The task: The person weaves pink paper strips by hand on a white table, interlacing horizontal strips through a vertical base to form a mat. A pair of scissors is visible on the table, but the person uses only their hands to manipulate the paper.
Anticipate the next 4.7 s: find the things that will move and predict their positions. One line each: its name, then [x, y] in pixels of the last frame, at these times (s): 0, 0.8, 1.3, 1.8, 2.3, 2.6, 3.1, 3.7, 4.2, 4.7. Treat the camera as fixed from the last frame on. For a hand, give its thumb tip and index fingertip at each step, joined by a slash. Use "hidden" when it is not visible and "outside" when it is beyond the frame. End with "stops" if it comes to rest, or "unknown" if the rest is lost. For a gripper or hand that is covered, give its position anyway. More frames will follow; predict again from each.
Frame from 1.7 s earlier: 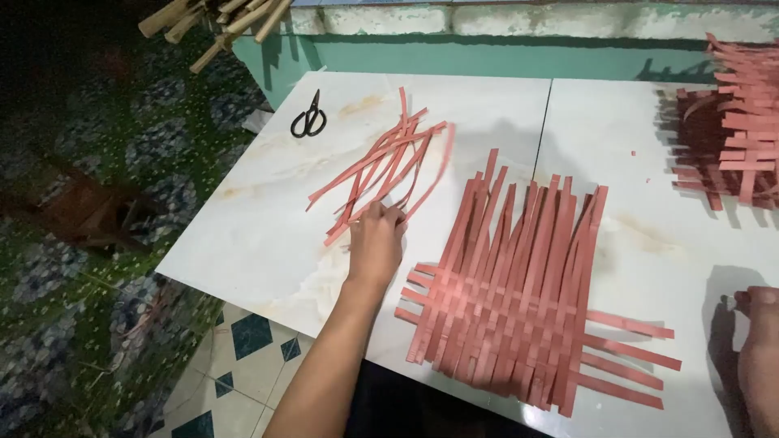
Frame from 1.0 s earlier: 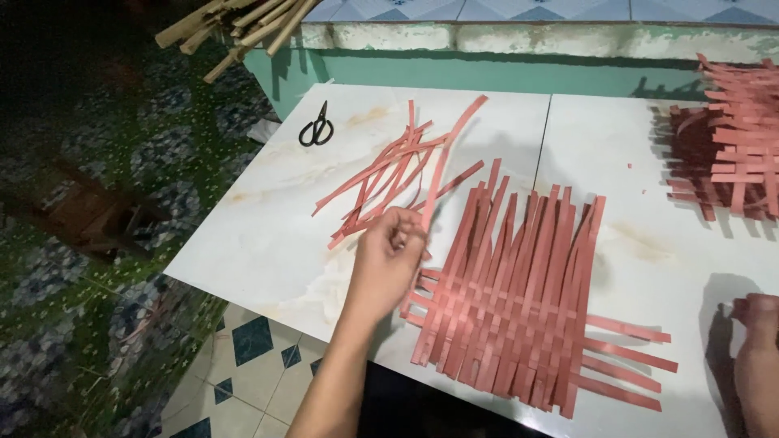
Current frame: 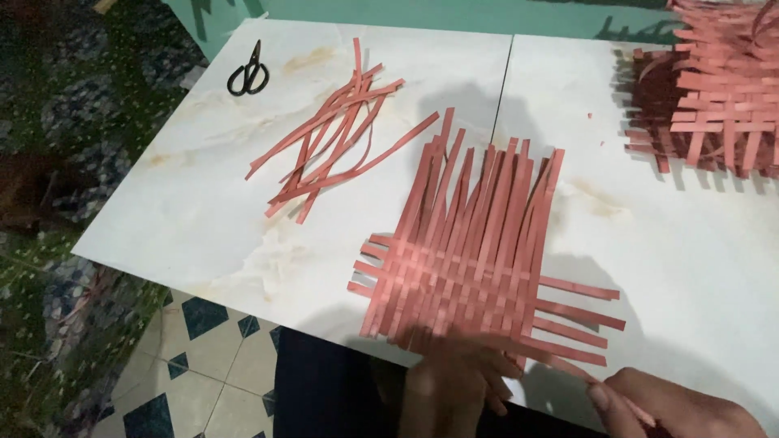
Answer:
pink paper strip: [548, 359] [535, 396] [566, 331] [587, 380] [606, 269] [570, 249] [548, 241] [544, 228] [549, 230] [543, 221]
left hand: [470, 358]/[509, 364] [496, 358]/[507, 373] [474, 331]/[486, 326] [543, 348]/[541, 352] [511, 268]/[519, 262] [521, 274]/[528, 252] [526, 280]/[530, 244] [524, 278]/[526, 233] [522, 279]/[525, 232] [524, 280]/[530, 244]

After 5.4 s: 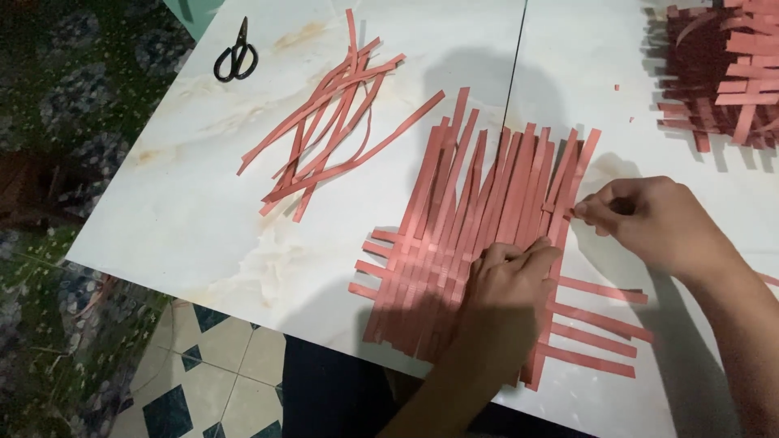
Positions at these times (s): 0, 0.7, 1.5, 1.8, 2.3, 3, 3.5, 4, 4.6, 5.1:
pink paper strip: [570, 213] [567, 205] [564, 207] [570, 210] [575, 223] [570, 230] [577, 229] [571, 220] [565, 217] [569, 225]
left hand: [533, 292]/[561, 261] [535, 288]/[561, 254] [536, 284]/[559, 265] [544, 285]/[560, 249] [556, 280]/[535, 214] [521, 239]/[519, 203] [522, 233]/[519, 192] stops
right hand: [587, 204]/[591, 230] [579, 197]/[595, 220] [580, 200]/[591, 217] [584, 208]/[586, 225] [587, 218]/[579, 232] [585, 228]/[591, 232] [596, 221]/[598, 241] [589, 211]/[596, 232] [588, 213]/[600, 236] [582, 222]/[578, 234]

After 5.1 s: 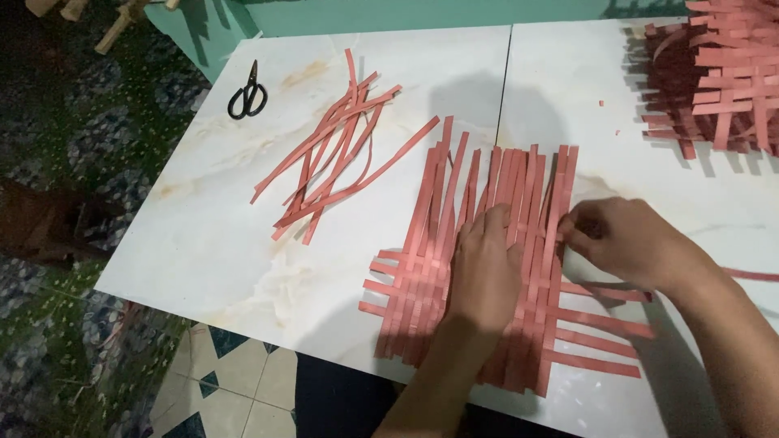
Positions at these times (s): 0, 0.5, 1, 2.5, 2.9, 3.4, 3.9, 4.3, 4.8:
pink paper strip: [557, 237] [559, 242] [555, 246] [559, 244] [559, 245] [559, 245] [561, 246] [566, 247] [571, 250]
left hand: [514, 246]/[510, 211] [513, 247]/[513, 209] [514, 247]/[503, 204] [489, 252]/[485, 219] [501, 263]/[482, 220] [494, 254]/[491, 226] stops
right hand: [569, 233]/[567, 245] [575, 234]/[562, 243] [562, 240]/[575, 267] [569, 237]/[581, 250] [567, 242]/[582, 256] [569, 242]/[581, 252] [568, 241]/[581, 253] [579, 248]/[572, 251] [585, 252]/[584, 262]

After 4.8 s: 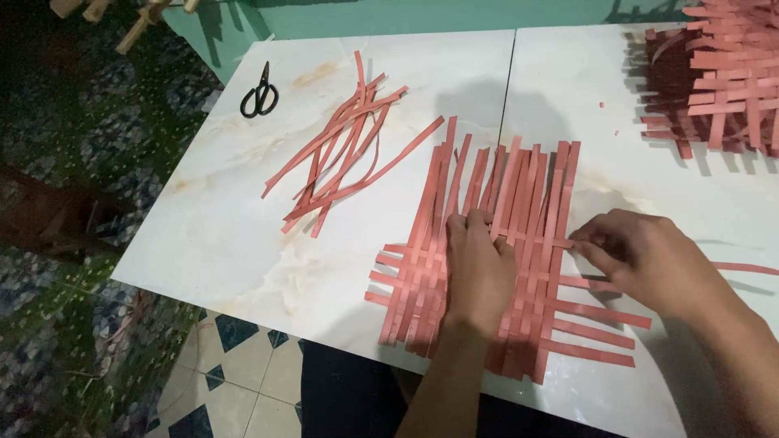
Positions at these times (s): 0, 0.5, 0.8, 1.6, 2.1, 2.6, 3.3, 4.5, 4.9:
left hand: [496, 241]/[495, 219] [485, 231]/[483, 211] [467, 226]/[471, 206] [475, 233]/[475, 212] [478, 240]/[476, 214] [479, 228]/[475, 209] [493, 234]/[492, 212] [495, 231]/[490, 206] [474, 235]/[471, 203]
right hand: [579, 244]/[578, 255] [578, 242]/[576, 256] [579, 241]/[579, 252] [579, 237]/[575, 254] [576, 239]/[578, 251] [574, 238]/[575, 252] [572, 238]/[577, 258] [565, 234]/[563, 252] [569, 240]/[574, 259]

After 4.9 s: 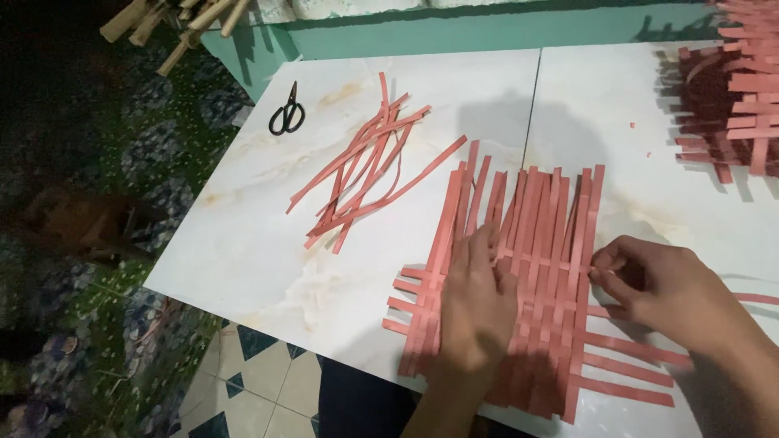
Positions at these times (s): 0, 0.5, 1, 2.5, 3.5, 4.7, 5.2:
left hand: [495, 261]/[492, 228] [491, 262]/[482, 238] [484, 262]/[482, 247] [476, 257]/[479, 247] [468, 262]/[485, 266] [484, 260]/[474, 244] [473, 261]/[471, 239]
right hand: [596, 269]/[601, 288] [600, 275]/[602, 284] [601, 275]/[600, 278] [591, 270]/[592, 280] [593, 269]/[594, 287] [607, 281]/[598, 278] [603, 279]/[597, 269]

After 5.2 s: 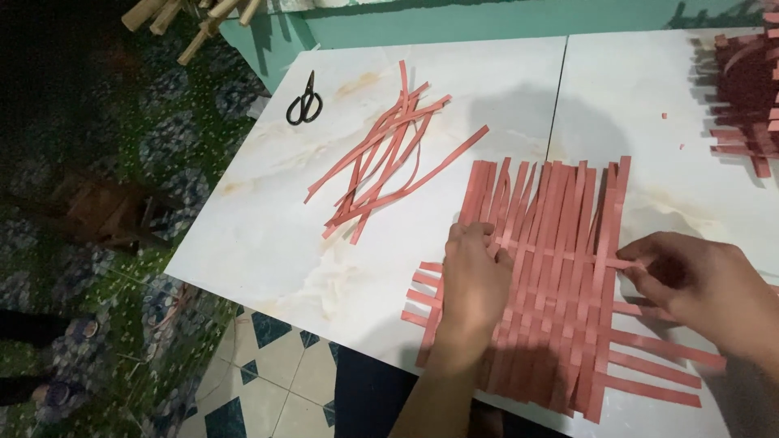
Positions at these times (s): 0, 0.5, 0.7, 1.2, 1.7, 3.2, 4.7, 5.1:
pink paper strip: [616, 263] [615, 267] [616, 267] [614, 266] [615, 269] [609, 268] [610, 268] [522, 246]
left hand: [496, 252]/[493, 230] [490, 248]/[487, 227] [490, 248]/[483, 228] [489, 249]/[485, 243] [488, 249]/[487, 244] [491, 248]/[478, 231] [466, 246]/[466, 226] [467, 242]/[471, 218]
right hand: [631, 273]/[624, 263] [639, 272]/[631, 270] [641, 272]/[634, 270] [637, 271]/[635, 262] [641, 276]/[642, 270] [629, 272]/[623, 269] [629, 272]/[625, 267] [524, 272]/[532, 255]

